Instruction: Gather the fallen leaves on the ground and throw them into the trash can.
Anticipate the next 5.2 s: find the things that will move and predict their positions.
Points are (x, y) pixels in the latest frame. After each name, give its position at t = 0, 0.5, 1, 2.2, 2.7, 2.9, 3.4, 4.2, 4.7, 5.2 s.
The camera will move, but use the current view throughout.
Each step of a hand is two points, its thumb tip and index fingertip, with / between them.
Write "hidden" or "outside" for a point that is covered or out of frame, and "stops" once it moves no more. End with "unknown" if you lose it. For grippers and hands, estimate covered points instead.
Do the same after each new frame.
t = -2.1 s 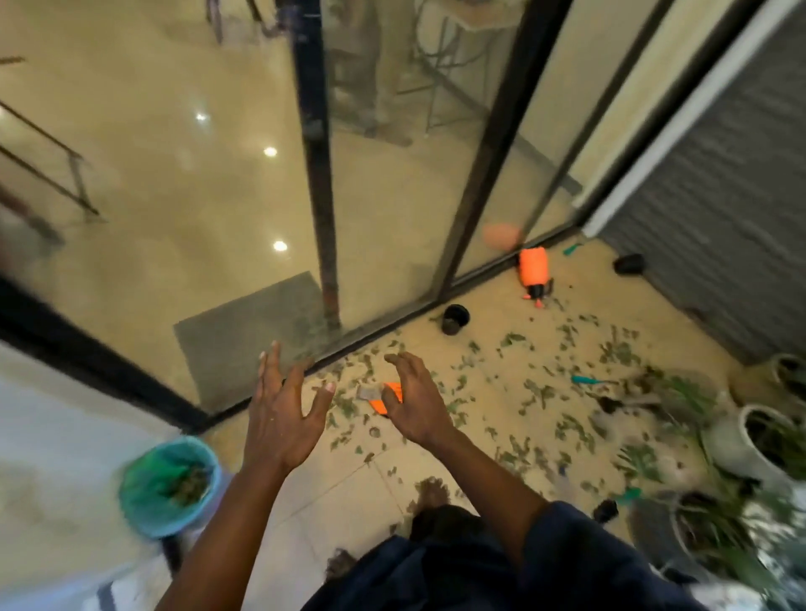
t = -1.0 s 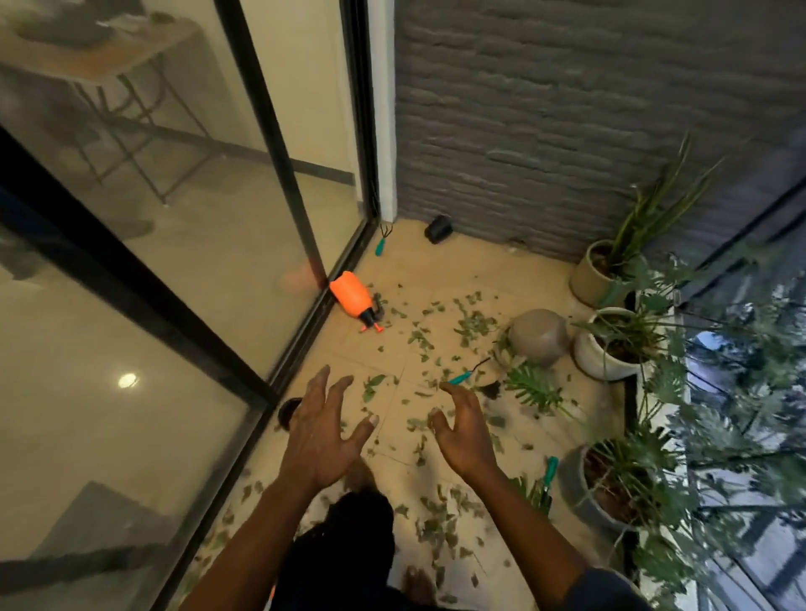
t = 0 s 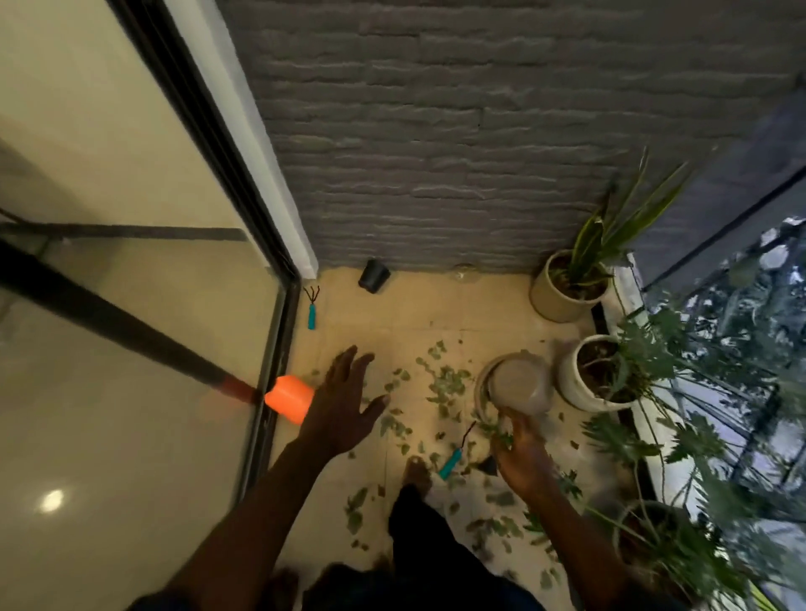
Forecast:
left hand: (386, 398)/(368, 359) (445, 260)/(431, 230) (461, 204)/(466, 200) (425, 320)/(439, 310) (446, 359)/(461, 351) (457, 356)/(473, 353) (469, 335)/(481, 322) (455, 371)/(466, 379) (426, 378)/(460, 375) (433, 379)/(445, 379)
right hand: (491, 436)/(500, 412) (517, 323)/(533, 318) (491, 269)/(510, 285) (421, 357)/(435, 366) (450, 375)/(462, 388) (449, 371)/(461, 382) (450, 372)/(461, 395) (449, 378)/(459, 392) (446, 377)/(461, 384) (440, 377)/(441, 386)

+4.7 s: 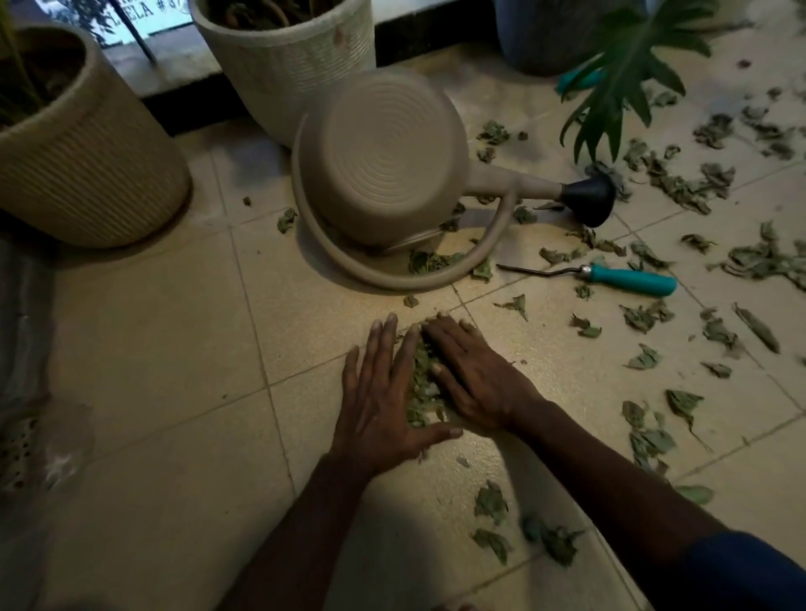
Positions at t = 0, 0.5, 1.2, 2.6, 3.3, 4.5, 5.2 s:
bunch of green fallen leaves: (423, 384) (429, 391) (508, 275) hidden hidden hidden hidden
left hand: (461, 424)/(409, 326) (451, 400)/(429, 370) (512, 231)/(495, 273) unknown
right hand: (431, 363)/(426, 321) (436, 382)/(454, 373) (545, 218)/(523, 246) unknown

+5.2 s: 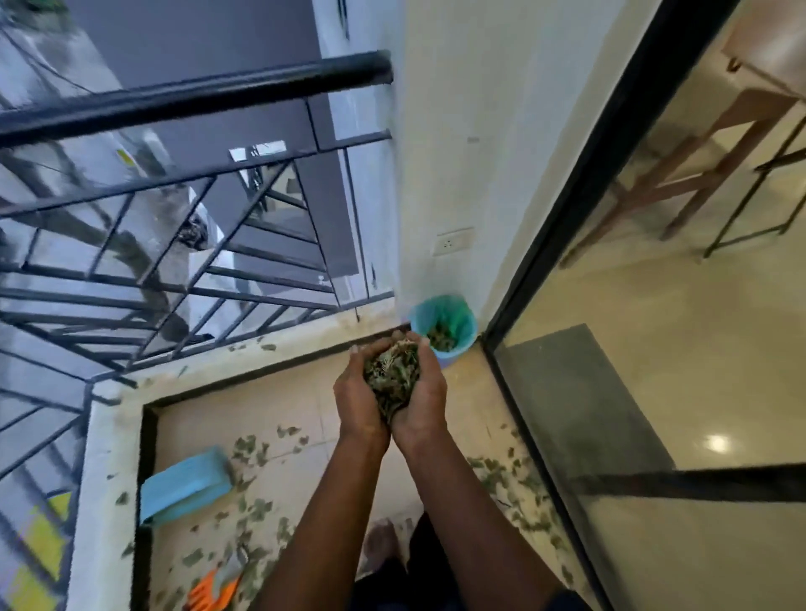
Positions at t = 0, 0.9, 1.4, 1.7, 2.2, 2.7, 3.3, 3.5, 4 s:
bunch of green fallen leaves: (393, 372) (440, 318) (459, 283) hidden hidden hidden hidden hidden hidden
left hand: (366, 349)/(392, 346) (435, 306)/(432, 317) (456, 278)/(456, 274) (479, 261)/(492, 256) (520, 375)/(558, 381) outside outside outside unknown
right hand: (414, 339)/(399, 336) (458, 316)/(445, 320) (480, 299)/(482, 297) (501, 285)/(528, 282) (509, 455)/(558, 460) outside outside outside unknown

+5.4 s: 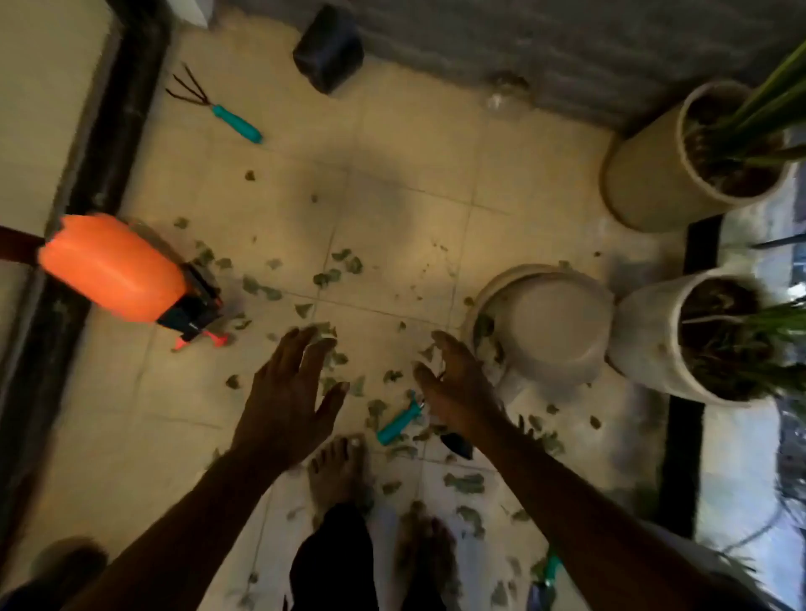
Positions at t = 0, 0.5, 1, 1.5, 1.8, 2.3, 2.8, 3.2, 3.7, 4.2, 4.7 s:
bunch of green fallen leaves: (330, 346) (330, 346) (323, 345) (312, 341) (297, 332) (299, 326) (297, 327) (295, 324) (310, 338) (311, 334) (309, 324)
orange pump spray bottle: (123, 273) (123, 273) (123, 273) (123, 273) (123, 273) (123, 273) (125, 279) (122, 273) (128, 275) (99, 330) (94, 351)
left hand: (344, 384)/(330, 344) (339, 356)/(328, 326) (320, 337)/(312, 303) (308, 359)/(287, 322) (303, 357)/(282, 324) (291, 364)/(252, 342) (218, 329)/(188, 345) (224, 324)/(214, 339) (149, 371)/(154, 374) (96, 449)/(101, 441) (185, 403)/(147, 392)
right hand: (418, 363)/(435, 329) (426, 305)/(464, 287) (346, 326)/(359, 293) (379, 280)/(404, 245) (301, 348)/(309, 307) (304, 353)/(313, 310) (301, 351)/(313, 310) (297, 343)/(313, 302) (241, 318)/(242, 273) (187, 297)/(182, 262) (254, 294)/(255, 257)

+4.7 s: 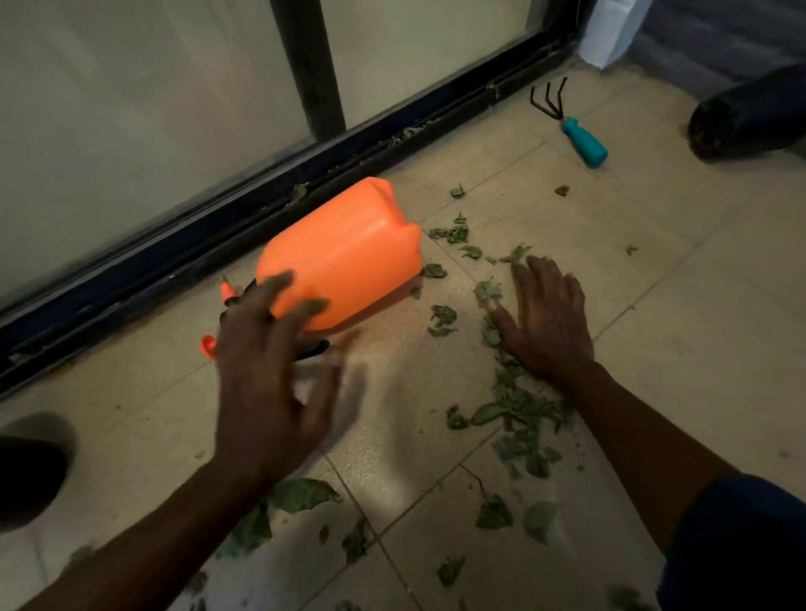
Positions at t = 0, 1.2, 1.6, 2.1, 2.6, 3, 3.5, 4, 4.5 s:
bunch of green fallen leaves: (514, 397) (512, 376) (507, 366) (508, 345) (516, 376) (511, 382) (519, 382) (517, 383) (495, 416)
left hand: (335, 353)/(313, 299) (489, 334)/(478, 278) (498, 229)/(487, 189) (570, 225)/(577, 184) (500, 353)/(508, 293) (489, 354)/(497, 307) (500, 352)/(466, 297) (482, 375)/(457, 314) (500, 434)/(504, 367)
right hand: (495, 301)/(520, 265) (525, 291)/(544, 258) (528, 290)/(553, 254) (542, 294)/(570, 256) (550, 288)/(596, 251) (591, 267)/(629, 245) (778, 426)/outside (568, 311)/(609, 276) (498, 430)/(498, 372)

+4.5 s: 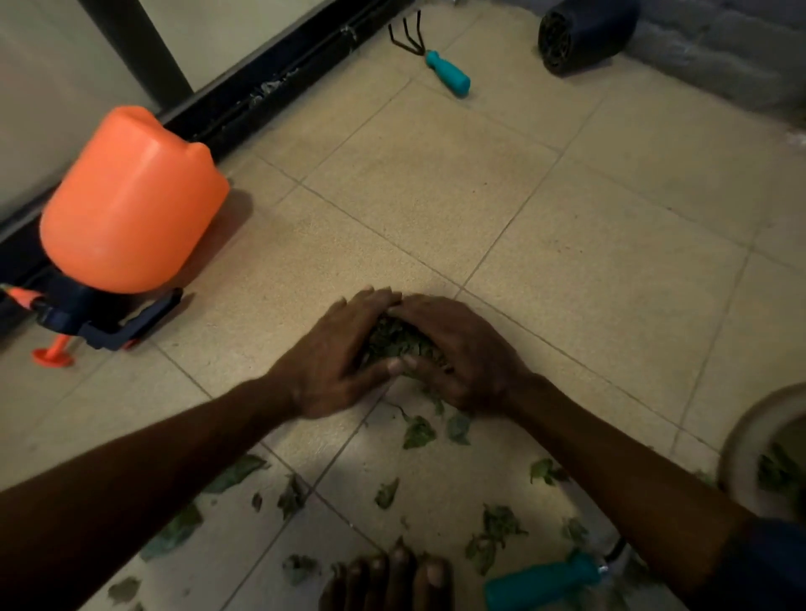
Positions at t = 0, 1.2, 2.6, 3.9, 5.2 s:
left hand: (401, 356)/(400, 297) (403, 337)/(390, 335) unknown
right hand: (402, 354)/(394, 303) (405, 338)/(419, 331) unknown

